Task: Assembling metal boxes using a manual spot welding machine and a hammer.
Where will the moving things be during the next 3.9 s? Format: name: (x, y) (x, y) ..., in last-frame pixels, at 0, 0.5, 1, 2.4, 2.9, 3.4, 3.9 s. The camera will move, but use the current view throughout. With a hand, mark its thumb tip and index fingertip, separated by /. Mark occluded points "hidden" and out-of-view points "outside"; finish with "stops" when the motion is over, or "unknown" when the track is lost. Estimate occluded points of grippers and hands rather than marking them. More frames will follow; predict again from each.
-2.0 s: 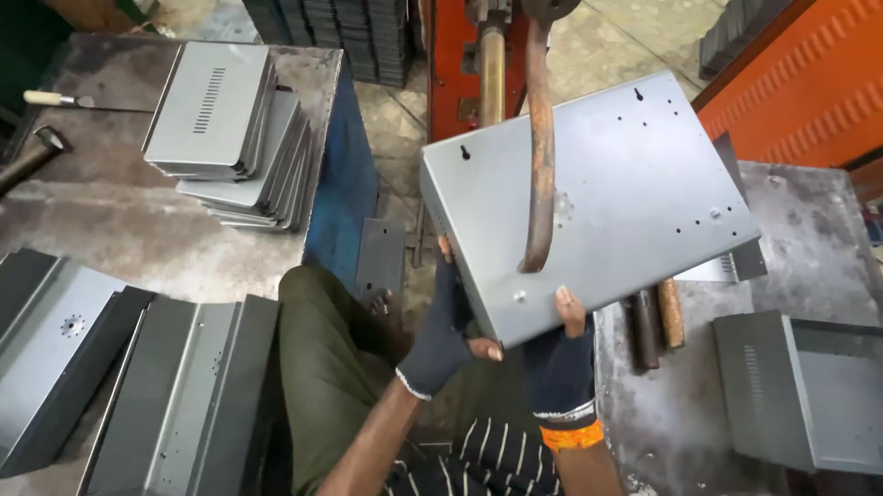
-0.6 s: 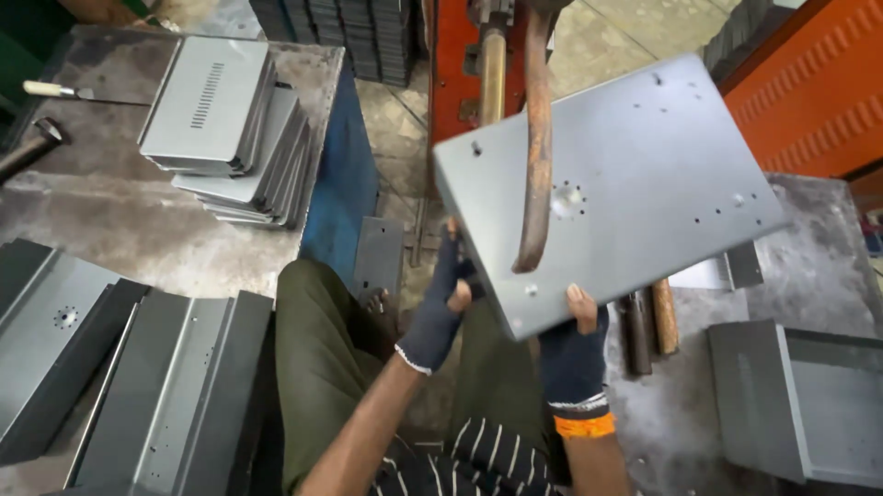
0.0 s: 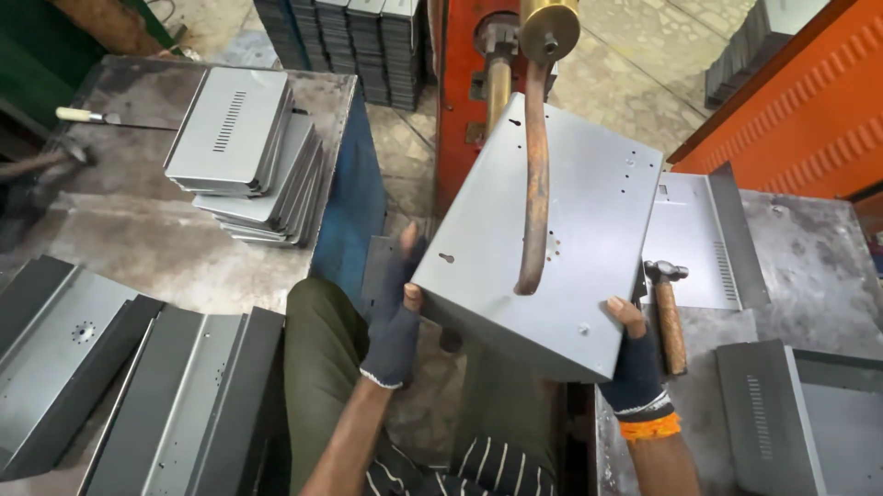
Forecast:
grey metal box with vented end panel: (545, 234) (593, 205) (604, 191) (595, 171) (570, 177) (528, 172) (495, 160)
left hand: (414, 277)/(411, 237) (475, 259)/(497, 241) (471, 263)/(492, 246) (509, 297)/(508, 252) (469, 280)/(446, 225) (431, 278)/(414, 231) (382, 252)/(369, 216)
right hand: (616, 302)/(594, 296) (679, 282)/(666, 274) (682, 273)/(664, 274) (694, 232)/(657, 224) (629, 263)/(640, 251) (607, 242)/(593, 231) (577, 237)/(561, 225)

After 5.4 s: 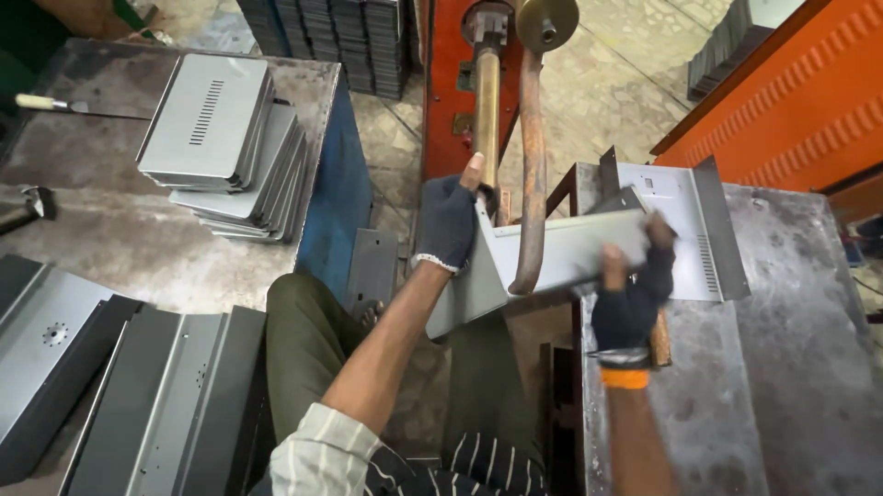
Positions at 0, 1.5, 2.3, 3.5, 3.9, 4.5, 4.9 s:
grey metal box with vented end panel: (538, 262) (622, 255) (612, 228) (567, 335) (458, 378) (374, 236) (375, 223)
left hand: (474, 160)/(479, 206) (499, 301)/(480, 214) (493, 258)/(472, 181) (374, 270)/(404, 253) (370, 298)/(390, 317) (466, 229)/(439, 236) (466, 207)/(435, 225)
right hand: (624, 243)/(656, 218) (573, 217)/(598, 245) (560, 182)/(584, 208) (549, 279)/(567, 307) (583, 333)/(550, 348) (505, 324)/(531, 244) (508, 301)/(524, 242)

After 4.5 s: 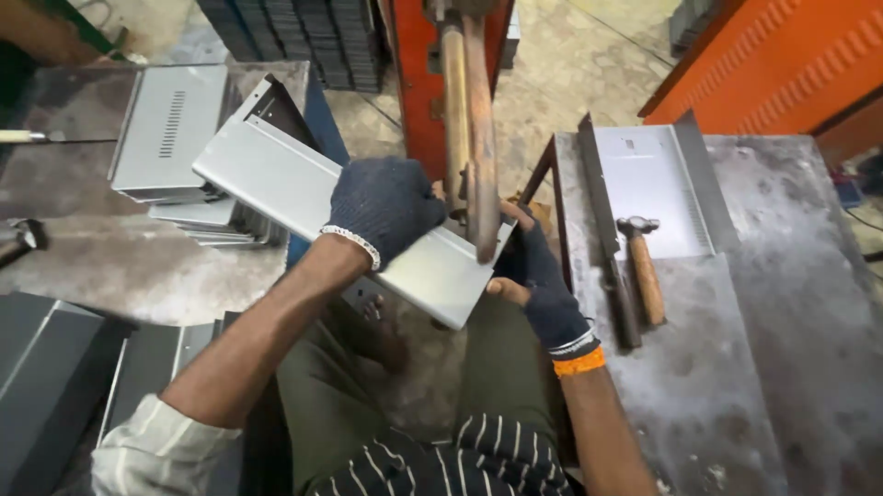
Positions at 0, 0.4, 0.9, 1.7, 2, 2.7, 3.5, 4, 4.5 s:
grey metal box with vented end panel: (352, 214) (353, 189) (356, 190) (373, 168) (375, 154) (373, 199) (823, 389) (855, 327) outside
left hand: (440, 197)/(415, 208) (438, 176)/(412, 198) (443, 179)/(415, 200) (460, 170)/(432, 173) (465, 163)/(441, 163) (454, 194)/(433, 199) (827, 491)/(843, 417) (684, 381)/(687, 359) (676, 375)/(675, 358)
right hand: (487, 282)/(505, 204) (490, 262)/(502, 204) (491, 261)/(502, 207) (558, 182)/(509, 185) (565, 170)/(512, 179) (556, 210)/(514, 200) outside (746, 307)/(783, 329) (718, 284)/(763, 266)

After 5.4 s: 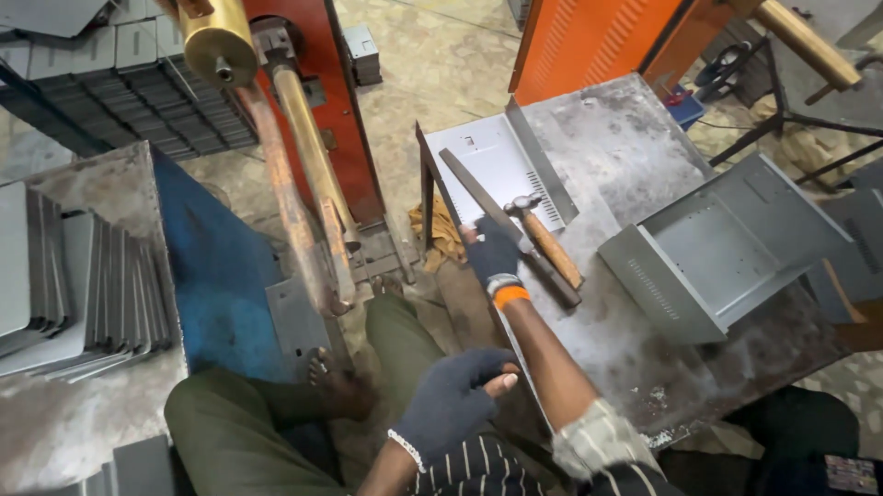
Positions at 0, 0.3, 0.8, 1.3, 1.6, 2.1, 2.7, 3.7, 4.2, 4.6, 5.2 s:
grey U-shaped metal box body: (124, 471) (124, 471) (124, 471) (124, 471) (124, 471) (124, 471) outside outside outside outside outside
small vented metal end panel: (17, 262) (17, 262) (17, 262) (17, 262) (17, 262) (17, 262) (17, 262) outside outside (55, 382) (220, 375)
ball-peen hammer with light wooden handle: (545, 241) (545, 241) (545, 241) (545, 241) (549, 227) (510, 240) (384, 335) stops
long metal file with dark handle: (508, 225) (496, 215) (459, 226) (450, 224) (434, 257) stops
left hand: (507, 381)/(506, 360) (499, 377)/(498, 361) (493, 382)/(492, 362) (471, 386)/(472, 370) (469, 387)/(468, 371) (450, 384)/(451, 369) outside outside outside outside (253, 426)/(268, 407)
right hand: (466, 231)/(476, 230) (533, 274)/(552, 254) (458, 277)/(489, 244) (461, 237)/(476, 223) (516, 226)/(541, 223) (514, 260)/(529, 251) (231, 455)/(225, 435) (259, 454)/(273, 367) (297, 432)/(324, 342) (231, 447)/(279, 370) (216, 402)/(259, 298)

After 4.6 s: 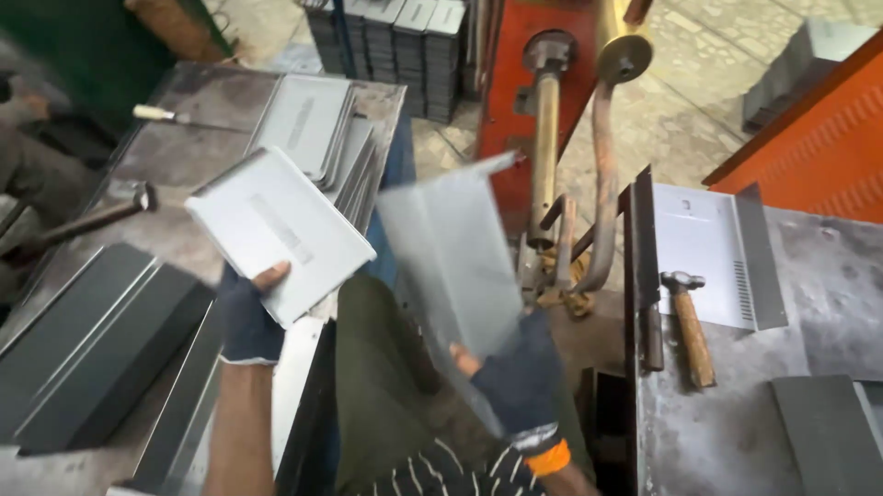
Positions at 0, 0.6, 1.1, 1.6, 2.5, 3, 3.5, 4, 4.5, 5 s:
grey U-shaped metal box body: (455, 282) (651, 228) (768, 244) (649, 271) (641, 275) (655, 248) (675, 191) (676, 178) (681, 206) (638, 243)
small vented metal end panel: (280, 234) (361, 295) (441, 333) (418, 324) (494, 311) (496, 282) (520, 236) (520, 230) (520, 264) (554, 337)
left hand: (281, 272)/(259, 233) (399, 348)/(416, 340) (445, 336)/(475, 335) (432, 327)/(451, 326) (486, 293)/(510, 297) (556, 373)/(497, 268) (579, 323)/(520, 215) (577, 311)/(525, 205) (567, 333)/(524, 233) (499, 252)/(516, 227)
right hand: (456, 350)/(514, 314) (603, 306)/(652, 249) (793, 336)/(779, 262) (649, 350)/(626, 319) (614, 366)/(601, 354) (619, 351)/(609, 332) (636, 281)/(619, 265) (635, 277)/(620, 262) (621, 309)/(640, 287) (686, 317)/(671, 301)

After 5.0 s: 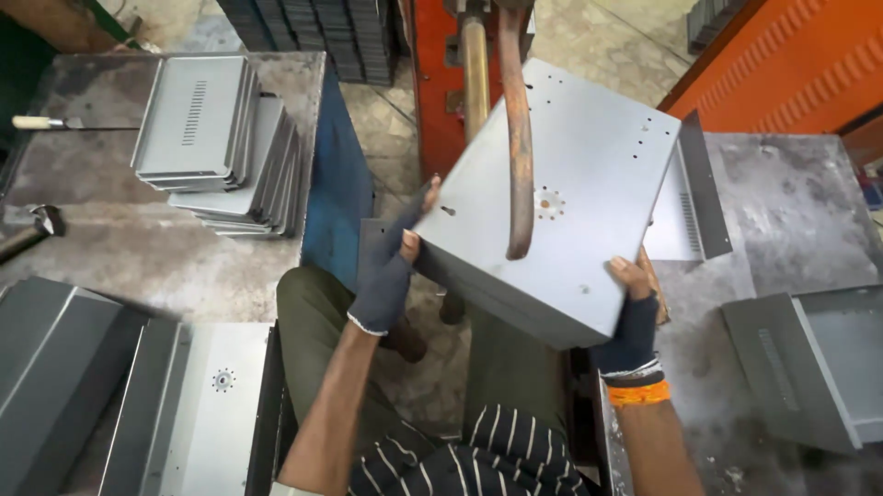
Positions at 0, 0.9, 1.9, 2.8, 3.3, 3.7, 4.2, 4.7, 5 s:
grey U-shaped metal box body: (552, 204) (587, 159) (591, 147) (566, 149) (517, 146) (501, 149) (505, 127) (517, 208) (527, 256)
small vented metal end panel: (508, 299) (549, 290) (576, 275) (556, 275) (527, 267) (503, 261) (473, 253) (464, 258) (463, 250)
left hand: (414, 230)/(435, 198) (455, 242)/(473, 220) (484, 242)/(481, 206) (473, 263)/(442, 209) (420, 256)/(400, 214) (398, 252)/(381, 211) (397, 229)/(381, 192) (458, 222)/(403, 204) (494, 217)/(460, 166)
right hand: (623, 266)/(610, 250) (666, 239)/(644, 238) (681, 219)/(664, 218) (656, 219)/(640, 212) (598, 224)/(587, 221) (580, 213)/(567, 208) (594, 216)/(576, 202) (572, 243)/(581, 228) (544, 192)/(551, 201)

